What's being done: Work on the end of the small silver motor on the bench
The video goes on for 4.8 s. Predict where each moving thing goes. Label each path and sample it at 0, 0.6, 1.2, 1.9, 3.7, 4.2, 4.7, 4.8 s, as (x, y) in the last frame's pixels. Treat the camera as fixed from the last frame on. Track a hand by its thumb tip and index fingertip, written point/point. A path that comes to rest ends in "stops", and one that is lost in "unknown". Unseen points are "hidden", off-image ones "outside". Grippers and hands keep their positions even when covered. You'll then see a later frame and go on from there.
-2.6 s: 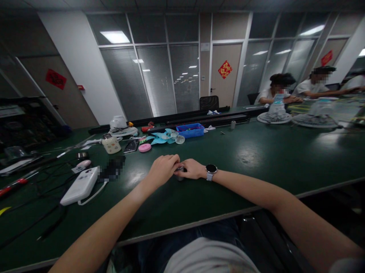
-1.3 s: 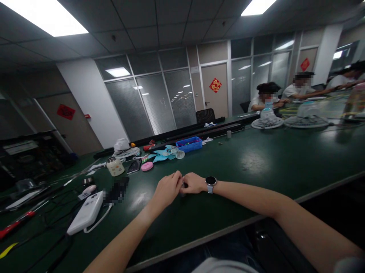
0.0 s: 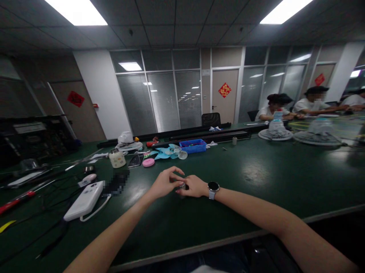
small silver cylindrical motor: (182, 188) (184, 185) (185, 184) (176, 180) hidden (183, 169) (184, 167) (184, 166)
left hand: (183, 183)/(183, 175) (184, 181)/(181, 178) (183, 179)/(182, 175) (176, 174)/(176, 171) unknown
right hand: (176, 193)/(181, 189) (177, 194)/(183, 191) (186, 200)/(186, 192) (174, 193)/(179, 185) unknown

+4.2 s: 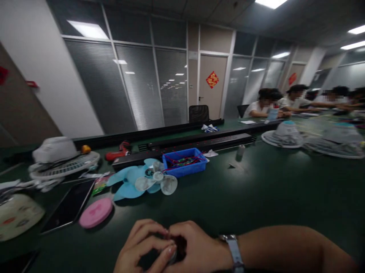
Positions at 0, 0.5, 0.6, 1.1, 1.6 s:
small silver cylindrical motor: (172, 254) (173, 242) (174, 236) (176, 234) (177, 232)
left hand: (169, 248)/(171, 249) (152, 226)/(155, 226) (154, 229)/(157, 227) (158, 235)/(160, 228) (171, 231)/(162, 239)
right hand: outside/(173, 257) (165, 267)/(163, 247) (165, 254)/(164, 238) (173, 257)/(168, 235) (174, 257)/(173, 237)

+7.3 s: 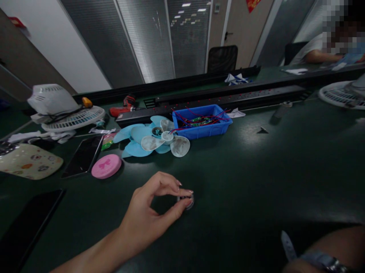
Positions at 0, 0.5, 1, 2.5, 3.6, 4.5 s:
small silver cylindrical motor: (188, 201) (188, 201) (186, 203) (187, 199) (189, 191) (196, 180)
left hand: (185, 198)/(181, 193) (185, 199)/(181, 197) (183, 199)/(171, 198) (183, 195)/(177, 200) (168, 180)/(156, 183) (191, 175)/(183, 173)

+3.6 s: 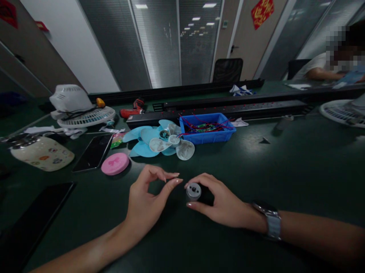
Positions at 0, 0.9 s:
small silver cylindrical motor: (193, 193) (200, 182)
left hand: (175, 180)/(165, 181) (196, 177)/(190, 174)
right hand: (190, 207)/(188, 188) (196, 193)/(193, 180)

